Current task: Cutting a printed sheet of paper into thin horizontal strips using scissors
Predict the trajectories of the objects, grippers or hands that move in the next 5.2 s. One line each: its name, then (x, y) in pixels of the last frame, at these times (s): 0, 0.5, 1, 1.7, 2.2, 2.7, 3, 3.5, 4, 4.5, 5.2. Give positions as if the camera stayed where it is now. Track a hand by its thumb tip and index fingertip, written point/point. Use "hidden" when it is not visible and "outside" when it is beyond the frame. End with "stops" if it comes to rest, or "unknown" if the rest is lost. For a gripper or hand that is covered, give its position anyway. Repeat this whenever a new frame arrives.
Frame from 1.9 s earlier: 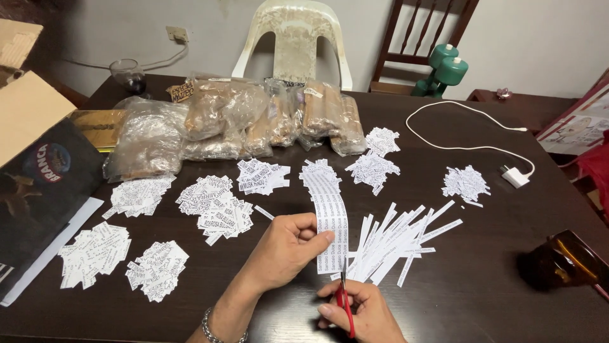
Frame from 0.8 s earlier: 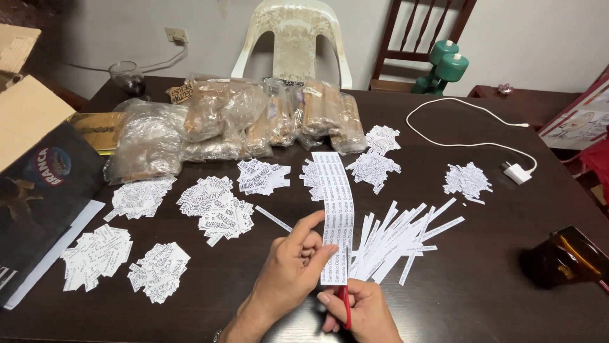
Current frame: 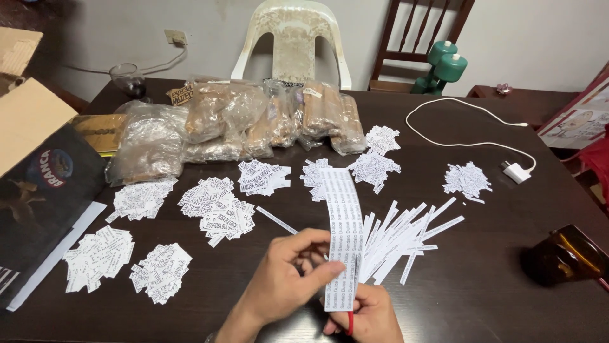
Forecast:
red-handled scissors: (352, 294) (354, 290) (354, 285) (355, 287) (355, 284) (355, 285) (358, 284) (355, 281) (355, 274) (359, 228) (386, 216)
printed paper sheet: (345, 238) (345, 245) (346, 253) (345, 265) (346, 270) (344, 273) (346, 281) (343, 284) (340, 285) (329, 261) (342, 231)
left hand: (340, 268)/(342, 249) (338, 247)/(332, 266) (339, 254)/(325, 275) (342, 243)/(333, 262) (343, 250)/(330, 269) (346, 235)/(337, 249) (346, 242)/(329, 262) (346, 249)/(320, 268) (345, 252)/(316, 269) (333, 231)/(323, 250) (342, 262)/(341, 263)
right hand: (330, 309)/(324, 305) (322, 311)/(320, 295) (328, 295)/(340, 305) (326, 297)/(321, 287) (332, 294)/(357, 302) (323, 294)/(333, 304) (323, 294)/(328, 294) (331, 294)/(348, 302) (328, 287)/(342, 297) (335, 234)/(342, 246) (350, 222)/(355, 206)

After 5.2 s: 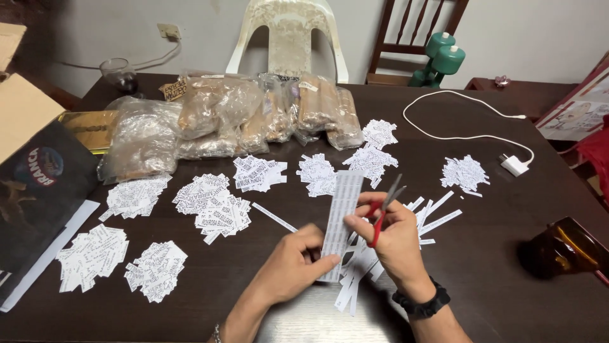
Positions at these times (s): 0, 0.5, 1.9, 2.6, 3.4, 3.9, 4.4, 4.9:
red-handled scissors: (383, 212) (336, 290) (337, 290) (338, 288) stops
printed paper sheet: (339, 227) (312, 189) (325, 205) (330, 209) (329, 226) (330, 232) (332, 241) (329, 253)
left hand: (339, 258)/(338, 259) (324, 227)/(331, 225) (322, 244)/(324, 219) (323, 252)/(325, 220) (325, 235)/(325, 246) (326, 241)/(325, 255) (327, 248)/(325, 264) (329, 245)/(325, 252)
right hand: (346, 217)/(351, 201) (313, 311)/(311, 293) (311, 303)/(316, 305) (311, 297)/(316, 306) (310, 300)/(319, 310) (309, 298)/(305, 279) (308, 293)/(306, 284) (308, 295)/(323, 307)

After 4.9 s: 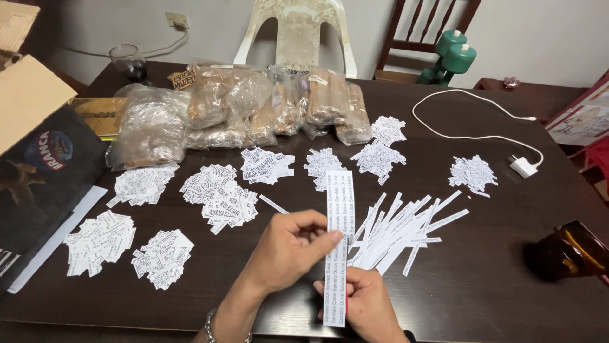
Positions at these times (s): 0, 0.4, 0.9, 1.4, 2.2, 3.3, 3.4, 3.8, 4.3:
red-handled scissors: (346, 279) (349, 276) (344, 277) (344, 272) (343, 272) (372, 239) (364, 246) (381, 239) (336, 290)
printed paper sheet: (339, 248) (340, 260) (335, 260) (333, 267) (333, 271) (324, 239) (327, 232) (338, 229) (327, 205)
left hand: (339, 239)/(334, 246) (339, 233)/(331, 252) (334, 235)/(329, 253) (335, 244)/(327, 261) (335, 232)/(331, 248) (324, 218)/(323, 233) (326, 218)/(327, 229) (329, 261)/(326, 271) (328, 226)/(326, 239)
right hand: (314, 289)/(329, 301) (317, 286)/(325, 294) (312, 286)/(311, 282) (315, 281)/(329, 293) (311, 278)/(325, 294) (347, 240)/(343, 236) (331, 254)/(338, 237) (348, 239)/(354, 230) (312, 310)/(310, 297)

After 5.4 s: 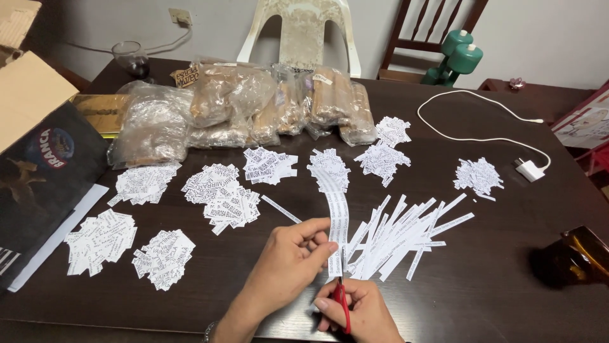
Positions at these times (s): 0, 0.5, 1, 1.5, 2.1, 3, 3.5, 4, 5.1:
red-handled scissors: (342, 292) (343, 289) (347, 289) (354, 289) (352, 286) (355, 284) (355, 278) (356, 278) (356, 267)
printed paper sheet: (338, 217) (341, 222) (345, 232) (347, 239) (349, 250) (351, 261) (351, 267) (351, 273) (351, 285)
left hand: (336, 247)/(340, 237) (337, 249)/(340, 250) (343, 258)/(343, 241) (342, 251)/(338, 266) (343, 260)/(343, 272) (348, 243)/(339, 258) (350, 253)/(344, 267) (353, 237)/(340, 255) (353, 237)/(339, 255)
right hand: (316, 301)/(318, 306) (316, 294)/(324, 313) (318, 296)/(326, 311) (322, 296)/(327, 307) (321, 290)/(322, 305) (324, 287)/(324, 297) (323, 283)/(328, 301) (323, 282)/(331, 305) (325, 275)/(327, 295)

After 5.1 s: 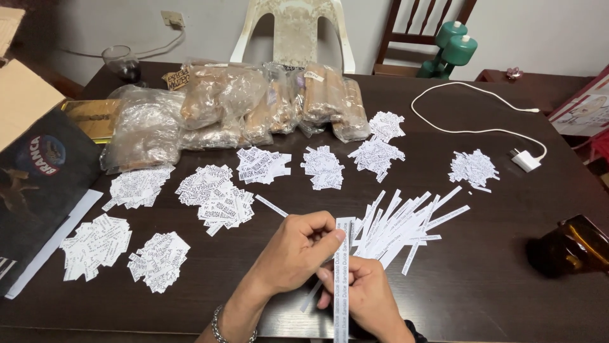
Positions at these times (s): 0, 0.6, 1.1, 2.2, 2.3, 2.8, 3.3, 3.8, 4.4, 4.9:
red-handled scissors: (348, 263) (368, 234) (380, 232) (340, 287) (340, 287) (339, 285) (338, 284) (334, 289) (334, 286) (334, 284)
printed paper sheet: (342, 281) (327, 246) (340, 227) (329, 219) (330, 222) (330, 226) (330, 230) stops
left hand: (343, 233)/(330, 251) (326, 210)/(317, 228) (333, 269)/(333, 278) (335, 238)/(330, 250) (335, 242)/(327, 255) (328, 248)/(324, 266) (329, 256)/(322, 274) (325, 242)/(321, 255) (326, 250)/(318, 265) (325, 243)/(316, 255)
right hand: (317, 272)/(320, 292) (333, 244)/(337, 229) (349, 230)/(351, 222) (313, 299)/(316, 304) (313, 299)/(316, 304) (314, 297)/(317, 304) (313, 295)/(313, 299) (308, 297)/(313, 308) stops

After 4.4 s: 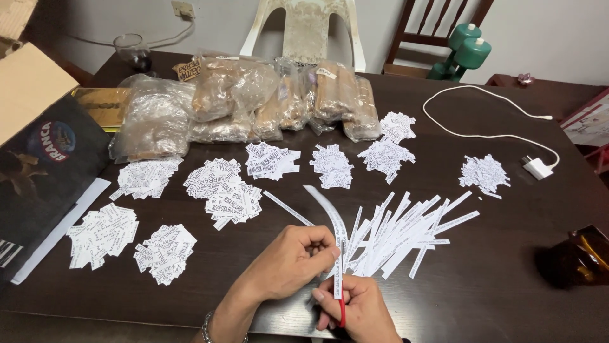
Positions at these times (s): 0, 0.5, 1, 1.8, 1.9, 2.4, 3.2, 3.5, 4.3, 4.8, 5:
red-handled scissors: (342, 288) (342, 285) (342, 286) (344, 284) (345, 283) (343, 280) (340, 277) (341, 272) (341, 264) (418, 231) (356, 262)
printed paper sheet: (339, 234) (339, 235) (339, 243) (341, 257) (341, 259) (339, 266) (336, 272) (335, 276) (335, 281) (330, 254) (307, 226)
left hand: (337, 252)/(329, 266) (337, 244)/(327, 257) (335, 248)/(328, 264) (338, 242)/(323, 259) (337, 243)/(325, 261) (337, 252)/(322, 269) (337, 236)/(323, 257) (337, 244)/(324, 261) (336, 229)/(320, 248) (333, 215)/(317, 236) (306, 205)/(310, 226)
right hand: (314, 292)/(316, 302) (313, 293)/(318, 305) (312, 291)/(314, 301) (314, 290)/(316, 299) (315, 289)/(317, 297) (314, 285)/(313, 294) (311, 281)/(314, 294) (312, 275)/(313, 292) (312, 269)/(313, 281) (385, 232)/(376, 226) (329, 285)/(324, 248)

